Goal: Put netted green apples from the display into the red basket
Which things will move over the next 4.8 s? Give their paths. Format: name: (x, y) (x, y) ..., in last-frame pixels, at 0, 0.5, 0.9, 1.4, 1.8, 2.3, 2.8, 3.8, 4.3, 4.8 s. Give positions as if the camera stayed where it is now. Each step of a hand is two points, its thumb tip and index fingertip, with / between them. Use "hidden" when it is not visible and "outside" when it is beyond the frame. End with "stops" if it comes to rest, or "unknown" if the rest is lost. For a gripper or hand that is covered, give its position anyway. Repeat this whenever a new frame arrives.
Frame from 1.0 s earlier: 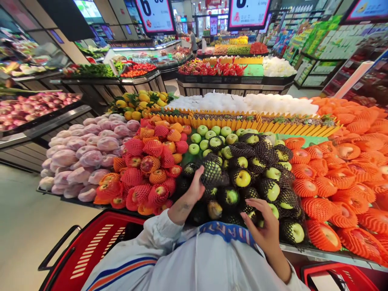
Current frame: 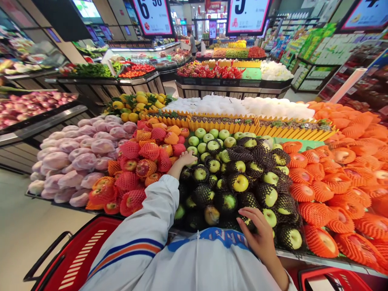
green apple: (192, 151) (193, 151) (191, 144) (196, 170) (203, 181) (214, 193) (227, 207) (223, 212) (220, 208) hidden
black foam net: hidden hidden hidden (279, 161) (276, 161) (237, 200) (240, 211) (225, 215) (221, 211) hidden
left hand: (196, 158)/(192, 153) (201, 154)/(193, 148) (195, 144)/(188, 141) (186, 167)/(202, 167) (193, 175)/(204, 173) (204, 190)/(214, 185) (224, 218)/(230, 196) (211, 202)/(230, 204) unknown
right hand: (240, 219)/(238, 214) (239, 218)/(236, 215) (262, 190)/(267, 181) (268, 161)/(275, 158) (261, 163)/(268, 158) (244, 217)/(241, 207) (239, 220)/(240, 209) (237, 223)/(243, 201) (234, 217)/(231, 207) (236, 219)/(235, 210)

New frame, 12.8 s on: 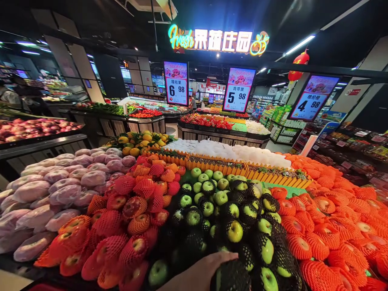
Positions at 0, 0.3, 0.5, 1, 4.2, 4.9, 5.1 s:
green apple in black net: (232, 278) (222, 249) (204, 187) (207, 189) hidden hidden hidden
bunch of black foam nets: hidden hidden hidden hidden outside outside (137, 282)
left hand: outside/(234, 257) (221, 275)/(223, 232) (207, 195)/(200, 178) (191, 182)/(189, 171) outside unknown

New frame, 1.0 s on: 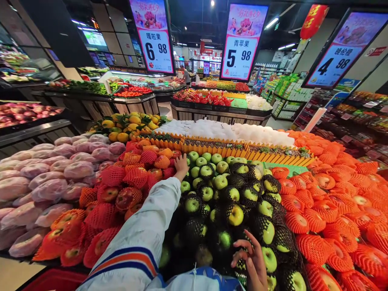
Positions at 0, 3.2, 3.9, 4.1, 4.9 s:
bunch of black foam nets: hidden outside (121, 288) (140, 268) (214, 204)
left hand: (189, 166)/(185, 155) outside unknown
right hand: (249, 255)/(247, 233) (185, 278)/(186, 275) (209, 270)/(206, 266) outside/(204, 267) (263, 246)/(257, 241)

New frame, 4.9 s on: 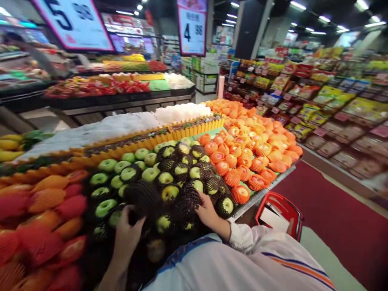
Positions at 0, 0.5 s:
left hand: (144, 213)/(138, 208) (154, 208)/(134, 191)
right hand: (187, 204)/(184, 203) (187, 211)/(191, 207)

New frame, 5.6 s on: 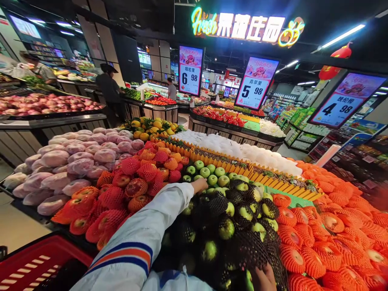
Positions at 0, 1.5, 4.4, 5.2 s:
black foam net: (250, 251) (247, 252) (232, 266) (240, 285)
green apple: hidden (198, 178) (204, 225) (235, 263)
left hand: (213, 190)/(212, 187) (199, 185)/(198, 173) (212, 245)/(208, 211) outside/(237, 278)
right hand: (252, 263)/(254, 261) (250, 267)/(255, 265) (233, 276)/(238, 271) (230, 281)/(234, 265)

